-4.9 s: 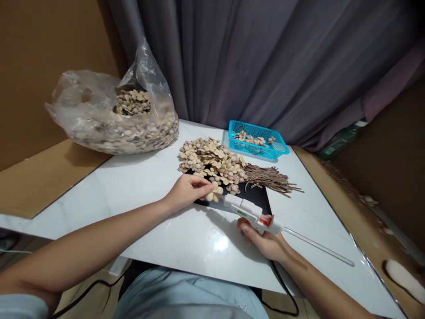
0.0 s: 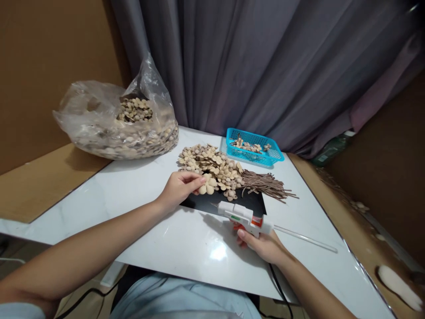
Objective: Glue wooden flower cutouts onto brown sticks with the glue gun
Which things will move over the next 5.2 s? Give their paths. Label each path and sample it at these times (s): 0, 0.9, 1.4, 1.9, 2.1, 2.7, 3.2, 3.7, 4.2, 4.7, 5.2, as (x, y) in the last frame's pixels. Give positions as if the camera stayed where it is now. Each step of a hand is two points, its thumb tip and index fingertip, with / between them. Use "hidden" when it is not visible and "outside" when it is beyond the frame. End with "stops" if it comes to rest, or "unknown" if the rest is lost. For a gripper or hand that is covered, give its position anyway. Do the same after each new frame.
beige flower cutout: (208, 183) (212, 189) (212, 190) (213, 190) (213, 191) (214, 193) (218, 219) (223, 232) (222, 241) (223, 234) (223, 242)
folded brown stick: hidden hidden hidden hidden hidden (277, 178) (231, 206) (225, 213) (225, 209) (226, 209) (235, 199)
left hand: (207, 179)/(207, 184) (212, 188)/(211, 189) (212, 188)/(209, 191) (213, 188)/(210, 192) (213, 189)/(211, 193) (215, 189)/(210, 195) (218, 210)/(218, 216) (223, 223)/(220, 229) (224, 232)/(220, 238) (222, 224)/(221, 229) (222, 231)/(224, 236)
right hand: (238, 229)/(235, 230) (263, 191)/(263, 190) (268, 190)/(261, 190) (265, 189)/(258, 187) (260, 188)/(258, 190) (282, 177)/(273, 177) (234, 190)/(238, 198) (219, 199)/(223, 207) (229, 193)/(230, 200) (230, 198)/(235, 205) (243, 184)/(247, 192)

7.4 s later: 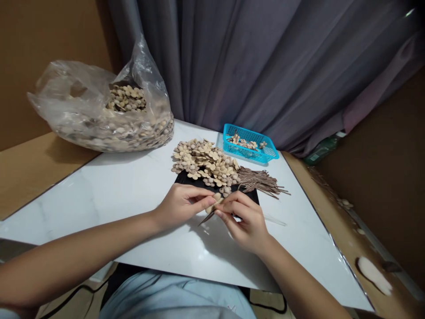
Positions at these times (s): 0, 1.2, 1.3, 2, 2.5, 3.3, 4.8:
beige flower cutout: (214, 203) (217, 206) (218, 204) (215, 203) (218, 213) (217, 208) (218, 219)
folded brown stick: (208, 217) (212, 221) (212, 220) (220, 213) (223, 191) (221, 189) (221, 200)
left hand: (213, 200)/(216, 197) (218, 212)/(219, 213) (217, 209)/(217, 209) (212, 204)/(217, 190) (216, 208)/(215, 208) (216, 204)/(215, 199) (212, 215)/(214, 213)
right hand: (220, 212)/(218, 215) (220, 207)/(222, 188) (225, 198)/(223, 191) (224, 209)/(218, 205) (221, 211)/(220, 211) (220, 208)/(219, 208) (224, 219)/(240, 197)

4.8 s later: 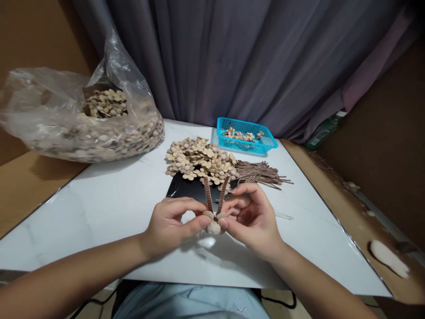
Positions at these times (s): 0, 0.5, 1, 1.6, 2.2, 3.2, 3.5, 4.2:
beige flower cutout: (214, 223) (216, 233) (214, 236) (216, 216) (212, 210) (213, 211) (213, 210) (209, 209)
folded brown stick: (216, 202) (216, 214) (221, 220) (215, 193) (213, 190) (208, 197) (208, 196) (206, 189)
left hand: (208, 219)/(210, 217) (211, 232)/(211, 230) (213, 238)/(213, 236) (213, 216)/(209, 202) (211, 204)/(209, 194) (204, 210)/(212, 210) (204, 205)/(213, 204) (209, 197)/(207, 193)
right hand: (220, 223)/(236, 197) (224, 229)/(243, 210) (224, 239)/(245, 217) (221, 214)/(236, 202) (217, 207)/(227, 196) (213, 202)/(223, 192) (213, 203)/(220, 194) (213, 205)/(220, 191)

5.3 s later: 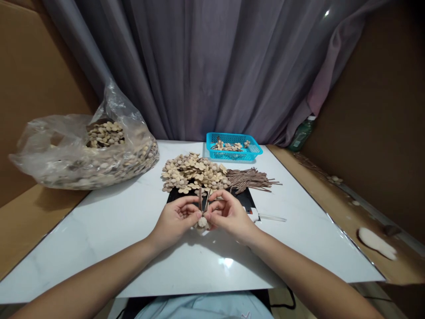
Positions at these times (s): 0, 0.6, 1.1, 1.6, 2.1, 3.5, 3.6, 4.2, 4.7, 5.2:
white hot glue gun: (253, 215) (253, 215) (253, 215) (253, 215) (253, 215) (253, 215) (253, 215) (253, 215) (243, 219) (256, 186)
beige flower cutout: (203, 222) (202, 221) (203, 217) (204, 215) (203, 212) (203, 220) (203, 220) (236, 146) hidden hidden
folded brown stick: (203, 201) (203, 200) (206, 198) (206, 196) (203, 209) (200, 242) (202, 242) hidden hidden hidden
left hand: (204, 213)/(201, 203) (204, 213)/(200, 209) (201, 208)/(202, 198) (201, 210)/(200, 200) (195, 212)/(200, 207) (206, 220)/(200, 224) (201, 220)/(201, 229) (193, 194)/(198, 204) (187, 197)/(192, 192) (194, 197)/(195, 194)
right hand: (205, 216)/(211, 201) (205, 216)/(211, 201) (207, 212)/(213, 197) (210, 209)/(216, 195) (209, 213)/(208, 213) (213, 230)/(205, 230) (214, 232)/(207, 231) (242, 147)/(237, 146) (242, 231)/(265, 239) (250, 202)/(249, 200)

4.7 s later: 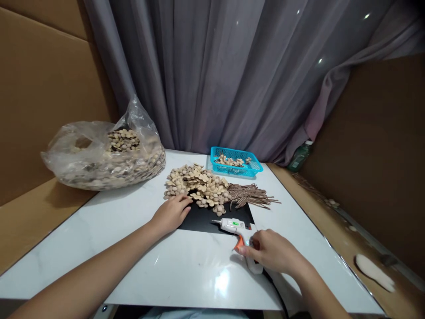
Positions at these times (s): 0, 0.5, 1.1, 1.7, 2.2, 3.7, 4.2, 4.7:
white hot glue gun: (244, 231) (258, 201) (243, 228) (239, 230) (235, 234) stops
beige flower cutout: hidden (192, 205) (194, 202) (201, 216) (201, 221) (200, 219) (201, 221) (202, 223)
left hand: (189, 206)/(194, 202) (197, 207)/(198, 204) (196, 199)/(195, 200) (203, 210)/(199, 212) (205, 215)/(202, 216) stops
right hand: (241, 246)/(263, 256) (251, 217)/(250, 215) (238, 248)/(227, 242) (235, 246)/(232, 251) (232, 247)/(230, 253) (230, 248)/(234, 260) stops

